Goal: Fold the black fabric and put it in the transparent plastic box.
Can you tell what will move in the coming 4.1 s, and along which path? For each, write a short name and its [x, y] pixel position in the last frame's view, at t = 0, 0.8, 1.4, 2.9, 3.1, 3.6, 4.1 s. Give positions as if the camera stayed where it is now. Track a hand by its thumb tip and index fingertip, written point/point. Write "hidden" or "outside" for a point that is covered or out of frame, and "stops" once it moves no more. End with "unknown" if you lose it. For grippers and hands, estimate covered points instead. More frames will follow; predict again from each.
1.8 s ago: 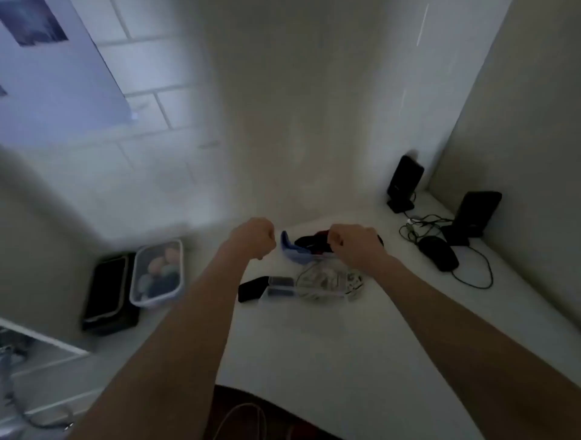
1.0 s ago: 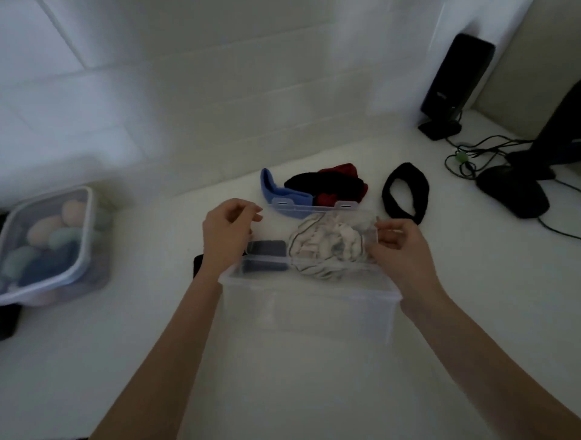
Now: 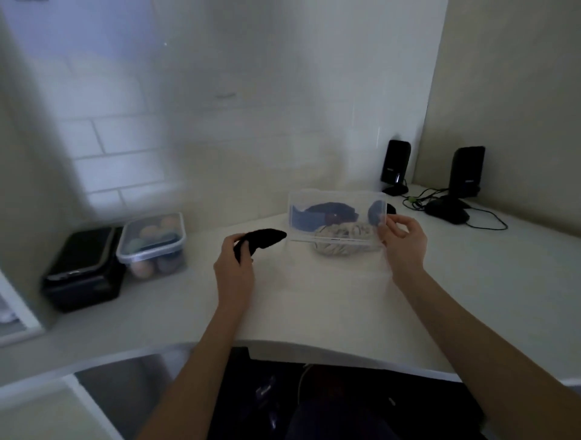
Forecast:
black fabric band: [258, 239] [337, 214] [332, 213] [327, 213] [323, 206] [332, 204] [310, 227]
left hand: [241, 241]/[245, 237] [320, 207]/[327, 212] [331, 223]/[330, 225] [322, 213]/[326, 201] [318, 211]/[320, 195] [331, 229]/[335, 208] [297, 247]/[305, 226]
right hand: [378, 222]/[386, 219] [353, 227]/[344, 208] [324, 209]/[325, 208] [335, 223]/[320, 224] [336, 217]/[325, 205] [330, 212]/[333, 203] [309, 251]/[310, 239]

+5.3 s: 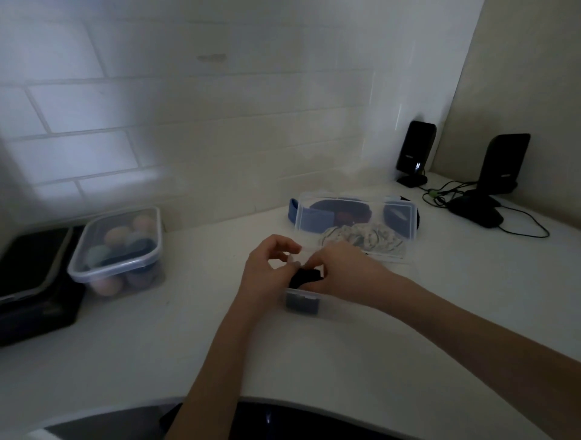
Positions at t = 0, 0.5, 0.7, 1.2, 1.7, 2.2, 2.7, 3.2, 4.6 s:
black fabric band: [304, 289] [305, 290] [332, 311] stops
black fabric band: [401, 217] [401, 217] [401, 217] [402, 216] [433, 217] [429, 250] [359, 252] [371, 247] [358, 239]
left hand: [295, 263]/[297, 252] [294, 268]/[300, 255] [292, 269]/[300, 255] [284, 257]/[292, 249] [290, 261]/[299, 257] [315, 261]/[317, 260] [372, 250]/[375, 240] [369, 236]/[384, 231] [346, 224]/[362, 215]
right hand: [295, 276]/[303, 271] [300, 281]/[298, 277] [311, 266]/[308, 255] [399, 240]/[406, 224] [423, 197]/[433, 212] [400, 203]/[432, 250] [374, 223]/[371, 220] [375, 220]/[366, 217] [366, 244]/[348, 238]

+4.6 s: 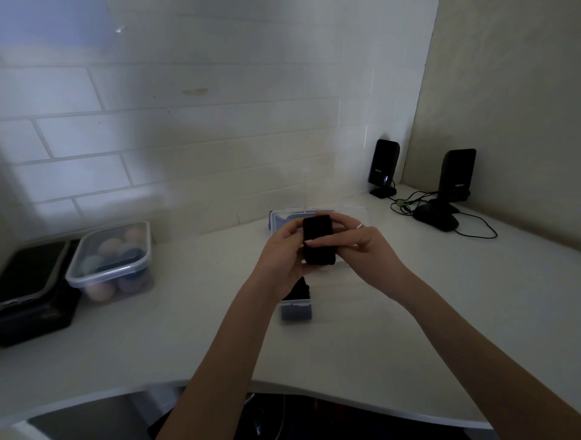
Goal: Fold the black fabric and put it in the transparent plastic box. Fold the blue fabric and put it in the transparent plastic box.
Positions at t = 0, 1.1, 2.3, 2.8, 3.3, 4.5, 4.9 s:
black fabric band: [319, 240] [328, 248] [325, 297] [317, 298] stops
black fabric band: [315, 219] [315, 219] [315, 219] [315, 219] [315, 219] [315, 219] [336, 207]
left hand: [308, 228]/[323, 221] [327, 255]/[331, 251] [291, 286]/[308, 281] [291, 290]/[309, 279] [290, 288]/[308, 283] [265, 248]/[272, 243] [270, 249]/[275, 248]
right hand: [325, 245]/[308, 240] [330, 237]/[324, 224] [330, 293]/[320, 280] [316, 300]/[304, 284] [317, 302]/[302, 282] [340, 218]/[335, 196] unknown

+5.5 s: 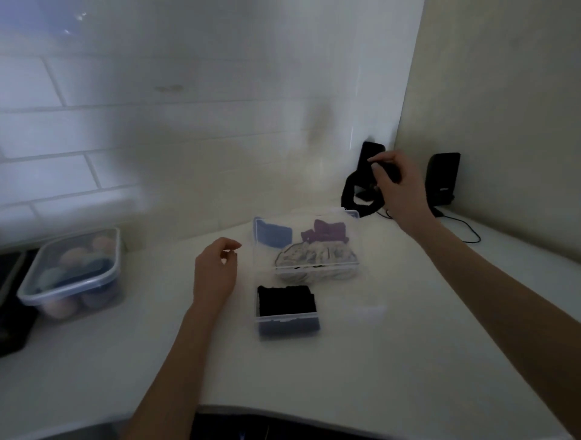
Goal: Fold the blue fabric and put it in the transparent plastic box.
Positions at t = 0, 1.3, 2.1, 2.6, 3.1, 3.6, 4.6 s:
black fabric band: [365, 188] [306, 253] [317, 247] [321, 273] [327, 275] [341, 282] [341, 282]
left hand: [231, 255]/[240, 248] [323, 253]/[325, 243] [322, 247]/[336, 247] [312, 254]/[333, 252] [333, 276]/[339, 249] [350, 285]/[340, 241] [363, 295]/[353, 258]
right hand: [375, 166]/[370, 162] [311, 235]/[312, 221] [320, 254]/[304, 240] [329, 266]/[321, 273] [337, 267]/[331, 277] [341, 253]/[331, 261] [336, 259]/[329, 252]

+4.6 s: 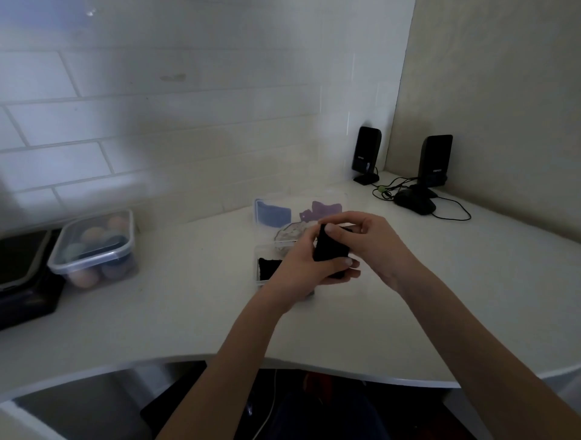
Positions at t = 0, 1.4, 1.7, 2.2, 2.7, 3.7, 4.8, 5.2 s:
black fabric band: [331, 249] [327, 275] [329, 276] [326, 273] [325, 274] stops
left hand: [350, 259]/[343, 229] [284, 264]/[299, 250] [286, 267]/[303, 255] [315, 271]/[323, 258] [318, 270]/[326, 255] [318, 266]/[314, 269] [286, 231]/[294, 227] [281, 209]/[277, 213]
right hand: [326, 228]/[321, 223] [327, 274]/[328, 272] [330, 271]/[319, 265] [331, 267]/[319, 256] [323, 273]/[318, 257] [320, 295]/[309, 265] [331, 232]/[322, 227] [321, 205]/[324, 203]

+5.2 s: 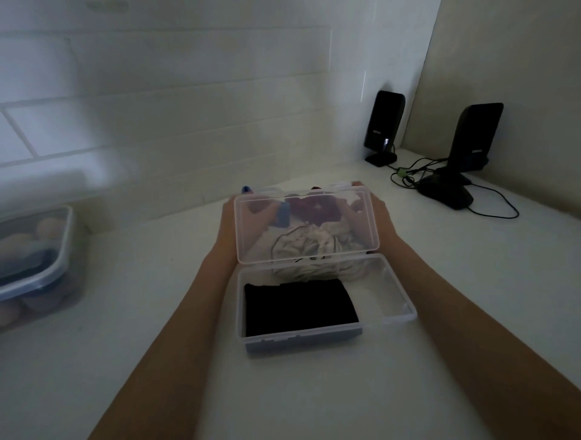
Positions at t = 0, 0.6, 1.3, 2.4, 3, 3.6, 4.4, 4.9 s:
blue fabric band: [267, 210] [235, 199] [325, 247] [403, 239] [364, 262] [382, 252] [403, 289] [391, 280]
left hand: [277, 204]/[272, 207] [238, 201]/[226, 203] [337, 218]/[318, 210] [359, 214]/[358, 255] [359, 234]/[349, 220] [366, 240]/[387, 220] [399, 270]/[384, 279] [383, 247]/[379, 268]
right hand: [330, 199]/[334, 196] [356, 212]/[355, 207] [379, 245]/[377, 221] [385, 242]/[381, 229] [354, 287]/[353, 266] [377, 243]/[366, 236] [399, 236]/[388, 251] [383, 247]/[377, 256]

